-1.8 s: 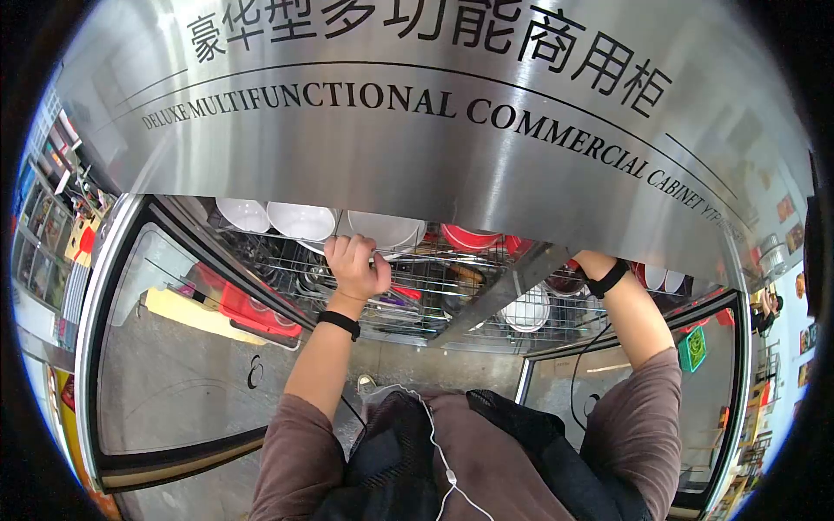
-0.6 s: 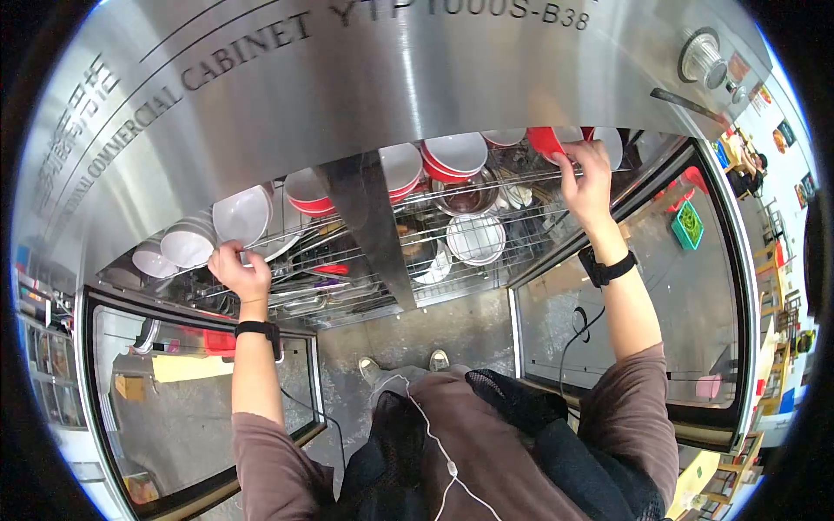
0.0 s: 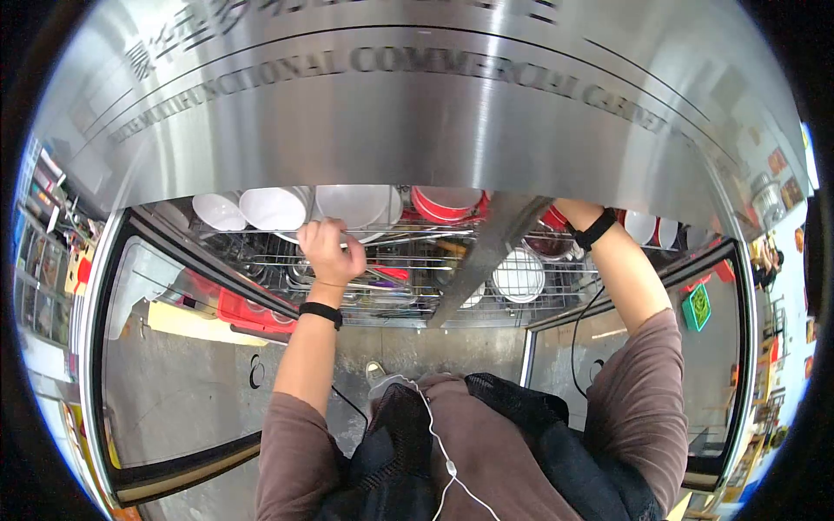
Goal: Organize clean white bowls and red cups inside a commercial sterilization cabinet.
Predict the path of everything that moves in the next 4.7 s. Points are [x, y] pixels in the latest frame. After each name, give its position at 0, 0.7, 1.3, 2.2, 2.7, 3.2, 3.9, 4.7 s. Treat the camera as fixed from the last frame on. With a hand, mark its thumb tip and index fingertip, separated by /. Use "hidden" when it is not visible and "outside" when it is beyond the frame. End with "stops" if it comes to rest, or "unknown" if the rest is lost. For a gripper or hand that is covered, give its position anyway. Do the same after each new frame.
right hand: [538, 167]/[541, 152] [575, 190]/[585, 180] [637, 233]/[640, 227] [549, 168]/[556, 150] [596, 186]/[610, 172] [632, 228]/[634, 223] [582, 172]/[585, 158] [656, 237]/[661, 231]

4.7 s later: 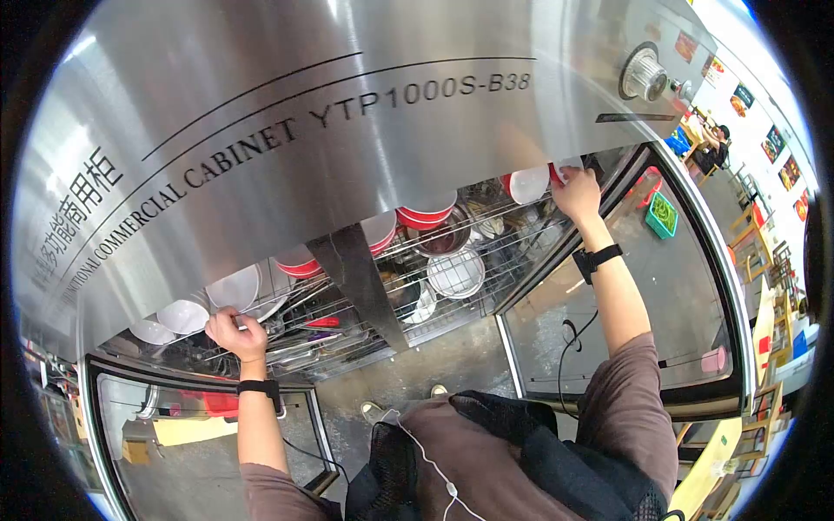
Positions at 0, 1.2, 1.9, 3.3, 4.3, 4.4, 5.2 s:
right hand: [558, 181]/[562, 172] [382, 209]/[383, 200] [409, 198]/[413, 184] [422, 220]/[405, 212] [541, 141]/[551, 141] [545, 138]/[553, 139] [455, 214]/[445, 204]

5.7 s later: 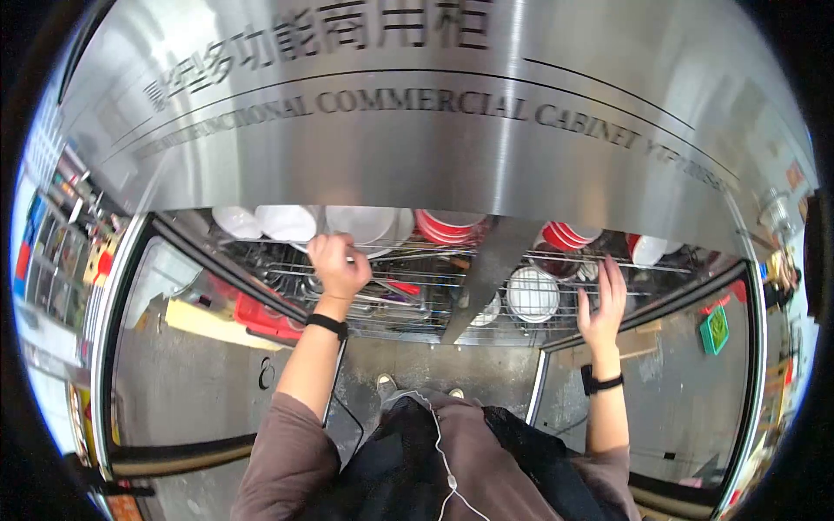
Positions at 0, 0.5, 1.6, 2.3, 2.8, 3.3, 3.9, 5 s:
left hand: [351, 251]/[351, 243] [351, 260]/[352, 245] [312, 489]/[309, 480] [419, 468]/[419, 456] [484, 440]/[484, 424] [426, 363]/[429, 326] [365, 310]/[360, 272] [367, 300]/[364, 275]
right hand: [586, 289]/[602, 263] [558, 365]/[557, 360] [404, 462]/[405, 459] [556, 464]/[558, 463] [585, 428]/[586, 427] [584, 384]/[584, 383] [537, 317]/[539, 315] [525, 326]/[528, 322]

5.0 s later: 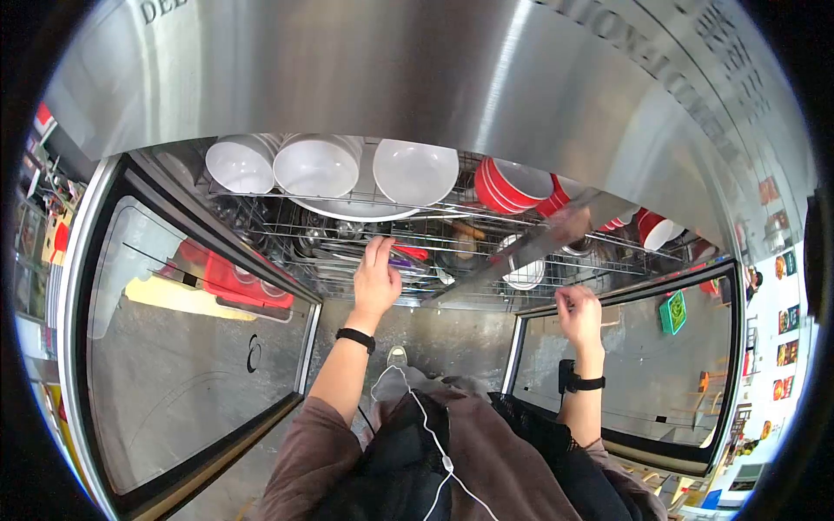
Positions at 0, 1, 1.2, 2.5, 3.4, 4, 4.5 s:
left hand: [390, 268]/[390, 239] [394, 300]/[396, 274] [348, 295]/[351, 278] [223, 274]/[223, 262] [397, 224]/[412, 183] [427, 205]/[409, 209] [286, 185]/[275, 185]
right hand: [560, 298]/[562, 295] [549, 355]/[562, 365] [498, 336]/[523, 347] [230, 180]/[231, 183] [453, 185]/[463, 208] [450, 163]/[470, 145] [444, 148]/[462, 132]

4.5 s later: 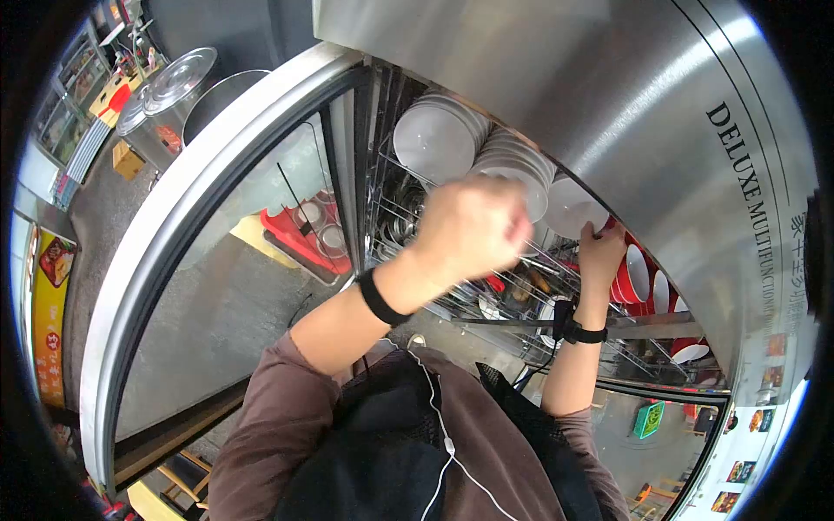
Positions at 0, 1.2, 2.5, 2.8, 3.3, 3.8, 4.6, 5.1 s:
left hand: [518, 215]/[510, 210] [430, 114]/[432, 108] [574, 253]/[574, 240] [560, 272]/[555, 263] [574, 258]/[572, 242] [568, 258]/[568, 244] [573, 276]/[564, 261] [576, 265]/[570, 255]
right hand: [589, 223]/[607, 217] [591, 230]/[592, 243] [593, 244]/[604, 231] [593, 243]/[602, 232] [593, 237]/[603, 233] [587, 233]/[594, 242] [597, 237]/[610, 236] [589, 241]/[604, 232]

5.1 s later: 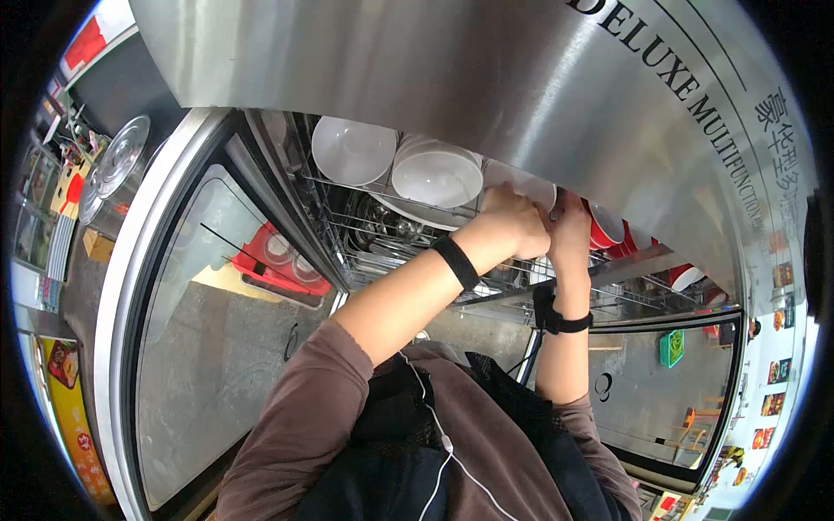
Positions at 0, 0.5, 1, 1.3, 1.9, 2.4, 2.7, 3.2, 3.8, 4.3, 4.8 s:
white bowl: [352, 150] [352, 150] [350, 141] [350, 143] [455, 199] [540, 221] [528, 206] [512, 203] stops
left hand: [534, 226]/[528, 216] [547, 252]/[534, 241] [387, 176]/[376, 156] [385, 171]/[377, 164] [454, 265]/[469, 250] [526, 269]/[541, 259] [524, 249]/[540, 240] [551, 261]/[536, 211] [452, 243]/[459, 199] [382, 173]/[372, 157] [381, 177]/[379, 152]
right hand: [542, 197]/[556, 184] [547, 187]/[557, 186] [550, 183]/[557, 199] [550, 184]/[557, 201] [551, 185]/[556, 194] [572, 208]/[580, 197] [571, 212]/[575, 222] [557, 199]/[569, 190] [545, 189]/[554, 176] [547, 194]/[556, 182] [548, 194]/[562, 182]

